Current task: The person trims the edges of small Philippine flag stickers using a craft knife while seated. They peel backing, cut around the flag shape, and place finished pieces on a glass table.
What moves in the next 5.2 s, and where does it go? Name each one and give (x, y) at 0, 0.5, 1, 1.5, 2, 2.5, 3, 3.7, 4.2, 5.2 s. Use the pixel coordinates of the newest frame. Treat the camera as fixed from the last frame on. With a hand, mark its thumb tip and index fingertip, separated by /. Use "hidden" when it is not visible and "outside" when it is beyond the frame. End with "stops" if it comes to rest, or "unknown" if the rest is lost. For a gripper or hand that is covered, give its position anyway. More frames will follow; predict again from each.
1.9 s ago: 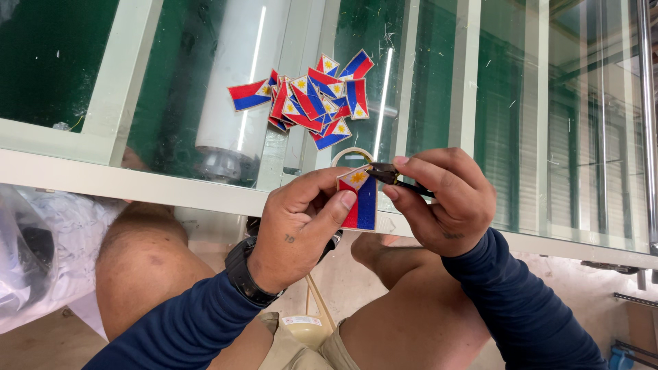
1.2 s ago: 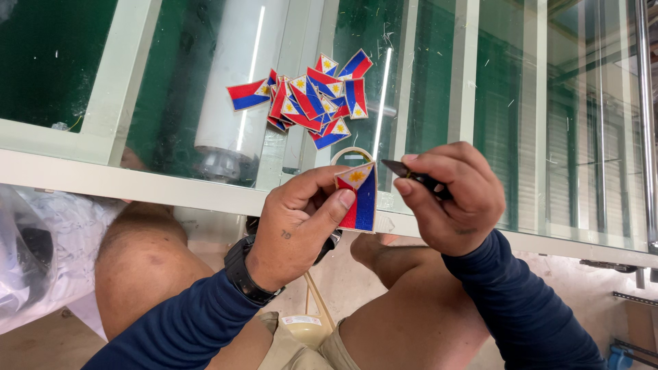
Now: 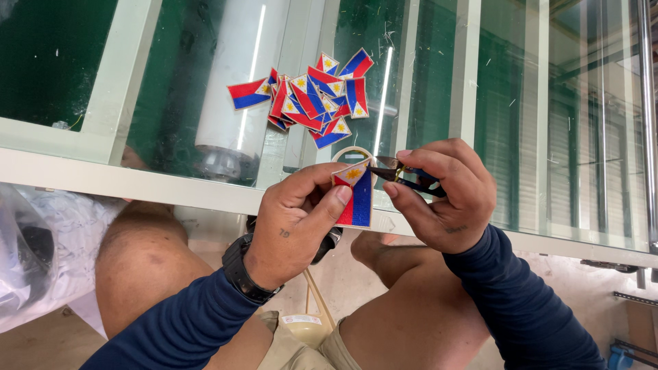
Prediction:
Philippine flag patch: (355, 195) (360, 197) (367, 184) (360, 183) (353, 198) (348, 207) (351, 198) stops
black thread snips: (404, 175) (405, 176) (430, 146) (418, 157) (390, 172) (376, 179) (380, 177) (375, 177) (377, 178) (386, 182)
left hand: (342, 193)/(353, 169) (348, 188)/(358, 169) (359, 156)/(363, 166) (351, 157)/(362, 154) (340, 172)/(355, 173) (337, 180)/(348, 181) (332, 177)/(344, 170) (329, 168)/(339, 166) stops
right hand: (387, 182)/(406, 156) (389, 180)/(409, 152) (411, 157)/(432, 129) (399, 164)/(415, 136) (379, 175)/(398, 152) (371, 181)/(384, 161) (375, 185)/(383, 156) (372, 183)/(382, 160) (372, 182)/(383, 158) (376, 185)/(389, 164)

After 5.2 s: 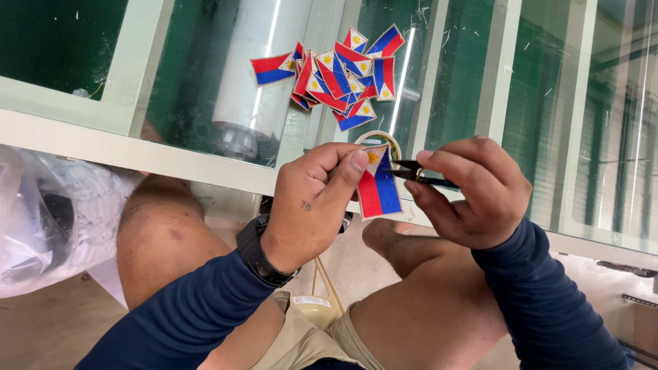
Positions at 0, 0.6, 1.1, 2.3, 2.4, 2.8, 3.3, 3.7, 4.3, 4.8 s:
Philippine flag patch: (377, 184) (377, 182) (379, 185) (371, 199) (374, 202) (372, 191) (379, 192) (378, 192) (377, 194) (368, 188)
black thread snips: (421, 174) (406, 169) (406, 171) (398, 192) (399, 192) (427, 197) (402, 181) (401, 179) (416, 161) (397, 170)
left hand: (361, 155)/(371, 157) (363, 158)/(367, 150) (362, 157)/(373, 154) (359, 161)/(379, 167) (361, 165)/(380, 170) (357, 161)/(377, 165) (363, 161)/(382, 160) (365, 163)/(380, 158) (367, 166)/(374, 163) (353, 159)/(365, 168)
right hand: (409, 176)/(427, 155) (401, 174)/(416, 150) (400, 176)/(417, 155) (392, 190)/(410, 179) (392, 191)/(411, 178) (411, 197)/(427, 172) (403, 190)/(406, 164) (401, 187)/(403, 164) (403, 161)/(402, 142) (374, 191)/(379, 182)

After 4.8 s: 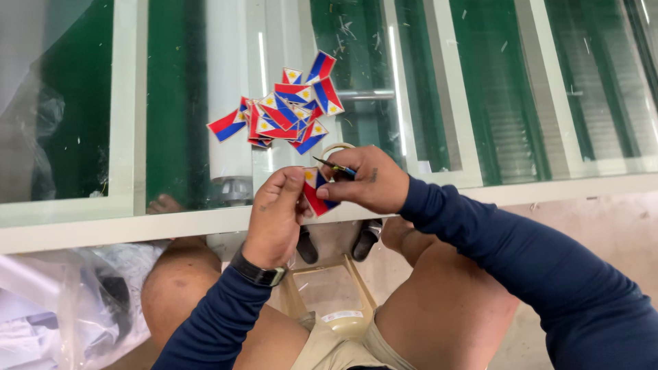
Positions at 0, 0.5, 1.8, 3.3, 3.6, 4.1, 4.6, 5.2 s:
Philippine flag patch: (319, 192) (313, 175) (268, 129) (311, 180) (308, 181) (312, 189) (297, 188) (294, 194)
black thread snips: (338, 169) (371, 147) (386, 94) (367, 98) (355, 122) (360, 128) (354, 155) (321, 181)
roll of tape: (339, 158) (342, 170) (352, 126) (339, 137) (337, 155) (339, 160) (332, 167) (321, 170)
left hand: (294, 172)/(313, 176) (306, 197)/(307, 188) (284, 159)/(283, 141) (327, 176)/(315, 141) (328, 186)/(320, 158) (318, 195)/(321, 166) (301, 186)/(300, 176) (304, 200)/(299, 181)
right hand: (322, 193)/(328, 184) (359, 165)/(371, 153) (372, 108)/(370, 105) (366, 107)/(354, 106) (355, 130)/(347, 133) (358, 137)/(352, 136) (358, 165)/(360, 150) (329, 189)/(332, 177)

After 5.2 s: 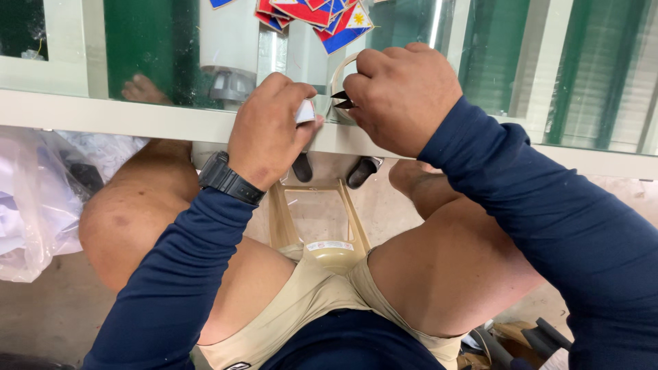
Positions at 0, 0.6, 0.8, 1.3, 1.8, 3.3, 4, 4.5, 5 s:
Philippine flag patch: (304, 112) (317, 117) (319, 116) (321, 115) (296, 103) (345, 114) (348, 134) (348, 114) (340, 108)
black thread snips: (344, 101) (332, 98) (337, 95) (352, 86) (370, 75) (399, 170) (396, 190) (456, 76) (393, 71)
left hand: (316, 122)/(313, 95) (322, 122)/(321, 109) (322, 122)/(320, 108) (323, 121)/(320, 107) (315, 105)/(309, 96) (337, 104)/(361, 60) (343, 123)/(373, 83) (333, 113)/(355, 69) (326, 105)/(331, 62)
right hand: (352, 114)/(361, 98) (353, 98)/(362, 98) (339, 107)/(357, 102) (352, 111)/(358, 107) (377, 95)/(378, 65) (367, 117)/(360, 113) (372, 137)/(353, 138) (407, 81)/(388, 58) (361, 96)/(368, 105)

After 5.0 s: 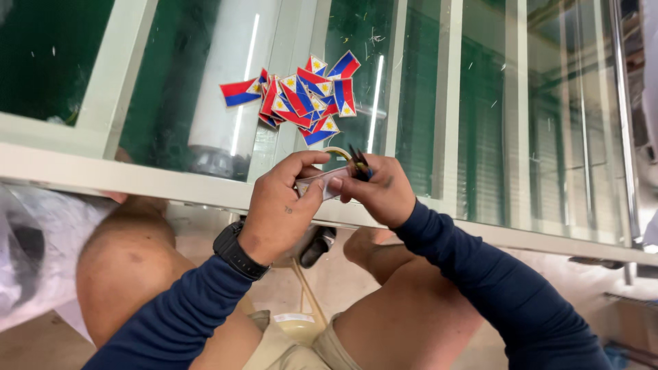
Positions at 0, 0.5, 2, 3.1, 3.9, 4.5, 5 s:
black thread snips: (360, 164) (356, 178) (359, 168) (359, 167) (360, 167) (360, 167) (367, 165)
left hand: (319, 182)/(324, 155) (327, 189)/(328, 172) (316, 170)/(323, 166) stops
right hand: (339, 179)/(342, 185) (338, 190)/(342, 184) (357, 183)/(358, 159) (362, 167)/(353, 156) (356, 179)/(356, 150) (352, 178)/(355, 150) (358, 175)/(360, 146)

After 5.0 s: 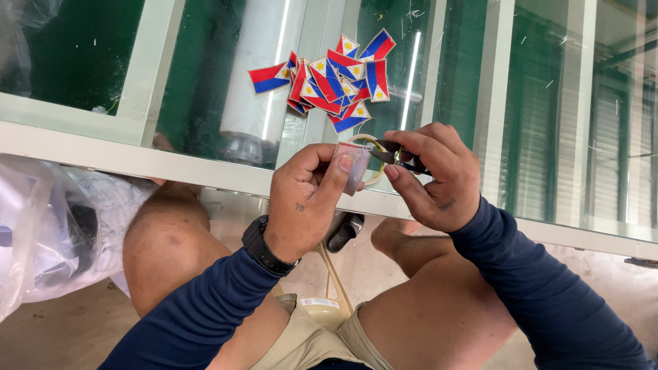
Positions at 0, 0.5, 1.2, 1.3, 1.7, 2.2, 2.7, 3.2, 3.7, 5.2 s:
Philippine flag patch: (353, 166) (352, 168) (353, 169) (353, 170) (358, 179) (348, 163) (353, 163) (357, 168) stops
black thread snips: (398, 156) (392, 157) (402, 162) (394, 164) (387, 186) (420, 154) (394, 163) (394, 165) (410, 165) (401, 129)
left hand: (345, 161)/(354, 156) (347, 162)/(352, 157) (346, 160)/(354, 162) (346, 161)/(352, 162) (356, 166)/(364, 172) (341, 154)/(350, 156) (344, 158)/(355, 153) (349, 161)/(361, 161) (351, 165)/(362, 164) (351, 161)/(365, 159)
right hand: (387, 167)/(390, 136) (383, 170)/(386, 138) (389, 175)/(390, 140) (385, 177)/(390, 146) (377, 179)/(373, 161) (419, 158)/(418, 141) (381, 176)/(399, 148) (382, 174)/(398, 151) (388, 175)/(407, 150) (382, 142)/(380, 149)

